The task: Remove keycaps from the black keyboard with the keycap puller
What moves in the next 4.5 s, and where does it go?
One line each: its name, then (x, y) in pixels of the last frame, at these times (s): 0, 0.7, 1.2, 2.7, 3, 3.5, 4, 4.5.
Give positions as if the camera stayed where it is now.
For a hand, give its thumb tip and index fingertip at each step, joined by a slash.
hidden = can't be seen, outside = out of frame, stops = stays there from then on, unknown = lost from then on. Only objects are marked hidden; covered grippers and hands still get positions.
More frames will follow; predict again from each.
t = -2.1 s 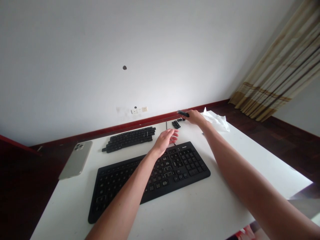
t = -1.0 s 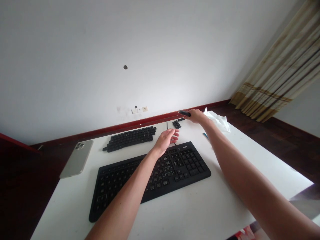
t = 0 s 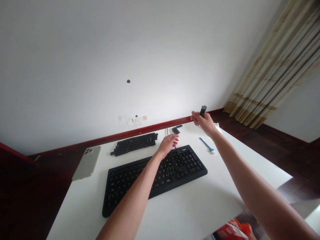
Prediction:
black keycap puller: (202, 113) (202, 132) (200, 132) (204, 135) (198, 137) (199, 143) (201, 144) (202, 146)
left hand: (177, 134)/(180, 138) (188, 154)/(191, 152) (187, 155)/(192, 152) (191, 152)/(190, 147) (191, 152)/(189, 150) (191, 152)/(191, 151) (192, 150)/(192, 149) (193, 153)/(194, 145)
right hand: (192, 115)/(196, 123) (191, 131)/(199, 138) (190, 133)/(199, 140) (194, 133)/(199, 141) (189, 138)/(195, 145) (190, 139)/(196, 148) (189, 139)/(195, 150) (189, 140)/(195, 151)

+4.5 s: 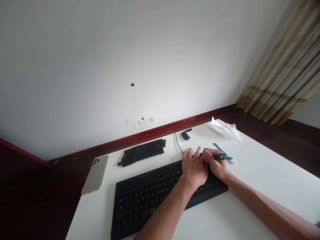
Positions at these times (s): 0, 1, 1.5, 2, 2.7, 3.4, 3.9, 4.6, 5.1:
black keycap puller: (218, 157) (219, 157) (222, 165) (222, 149) (205, 144) (197, 123) stops
left hand: (208, 163)/(208, 153) (208, 162)/(207, 156) (208, 164)/(208, 157) (197, 149)/(205, 151) (190, 148)/(194, 143) (200, 156)/(205, 155) stops
right hand: (203, 149)/(210, 162) (205, 149)/(211, 162) (204, 153)/(211, 167) (208, 146)/(210, 148) (200, 144)/(198, 140) (198, 130)/(197, 128) (196, 130)/(194, 126) stops

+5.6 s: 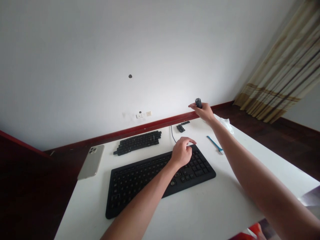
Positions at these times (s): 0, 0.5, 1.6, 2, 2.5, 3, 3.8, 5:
black keycap puller: (198, 104) (207, 126) (204, 133) (199, 135) (199, 134) (193, 138) (196, 135) (194, 137)
black keyboard: (160, 177) (160, 177) (159, 168) (154, 167) (154, 167) (155, 169) stops
left hand: (187, 147)/(196, 145) (184, 165)/(184, 152) (170, 191)/(170, 153) (166, 184)/(166, 154) (168, 192)/(168, 154) (162, 192)/(169, 156) (191, 180)/(182, 154) (189, 179)/(182, 155)
right hand: (190, 106)/(190, 108) (197, 119)/(190, 130) (191, 129)/(188, 140) (185, 134)/(185, 140) (187, 131)/(185, 137) (182, 134)/(180, 140) (186, 130)/(182, 138) (182, 141)/(184, 149)

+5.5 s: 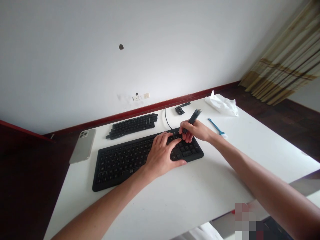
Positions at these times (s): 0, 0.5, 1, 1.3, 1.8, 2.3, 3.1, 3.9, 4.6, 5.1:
black keycap puller: (192, 120) (191, 122) (196, 126) (197, 129) (198, 128) (197, 129) (196, 139) (193, 133) (189, 127) (190, 135)
left hand: (184, 162)/(181, 140) (185, 163)/(182, 141) (185, 162)/(182, 141) (185, 163)/(182, 142) (185, 162)/(184, 146) (184, 163)/(183, 147) (184, 159)/(178, 140) (184, 158)/(175, 128) (184, 158)/(177, 134) (184, 157)/(179, 137)
right hand: (180, 126)/(181, 133) (177, 132)/(181, 137) (180, 134)/(185, 143) (181, 137)/(184, 142) (183, 136)/(181, 135) (182, 137)/(179, 138) (181, 148)/(180, 145) (174, 141)/(180, 142) (173, 126)/(176, 138) (172, 133)/(180, 144)

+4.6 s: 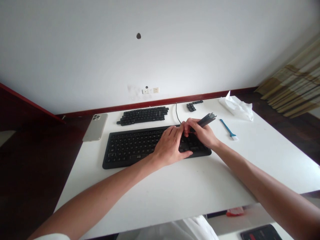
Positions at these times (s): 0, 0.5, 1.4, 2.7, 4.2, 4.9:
black keycap puller: (204, 122) (204, 131) (207, 135) (202, 119) (212, 112) (207, 115)
black keycap: hidden hidden hidden (190, 125) (203, 120) hidden
left hand: (192, 153)/(189, 129) (192, 152)/(189, 132) (189, 136)/(199, 130) (184, 123)/(190, 115) (187, 126)/(193, 120) (187, 127)/(193, 121)
right hand: (187, 119)/(188, 132) (185, 125)/(191, 138) (190, 127)/(196, 139) (195, 127)/(196, 127) (206, 120)/(206, 119) (207, 120)/(204, 115)

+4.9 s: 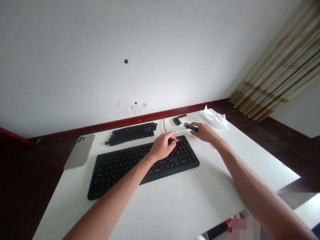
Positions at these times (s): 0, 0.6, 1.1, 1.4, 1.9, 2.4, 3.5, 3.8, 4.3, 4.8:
black keycap puller: (191, 127) (185, 124) (183, 121) (184, 122) (183, 122) (183, 121) (200, 124) (192, 128) (185, 137) (190, 142)
left hand: (175, 141)/(180, 135) (175, 141)/(179, 135) (174, 142)/(179, 136) (175, 142)/(180, 135) (175, 141)/(180, 136) (175, 141)/(180, 135) (174, 146)/(179, 148) (174, 146)/(179, 148) (171, 145)/(178, 142) (180, 151)/(186, 140)
right hand: (192, 132)/(189, 127) (191, 128)/(184, 121) (188, 125)/(182, 118) (188, 124)/(182, 118) (188, 124)/(182, 117) (188, 124)/(182, 117) (188, 122)/(193, 133) (181, 125)/(186, 136) (173, 137)/(180, 146) (178, 136)/(184, 148)

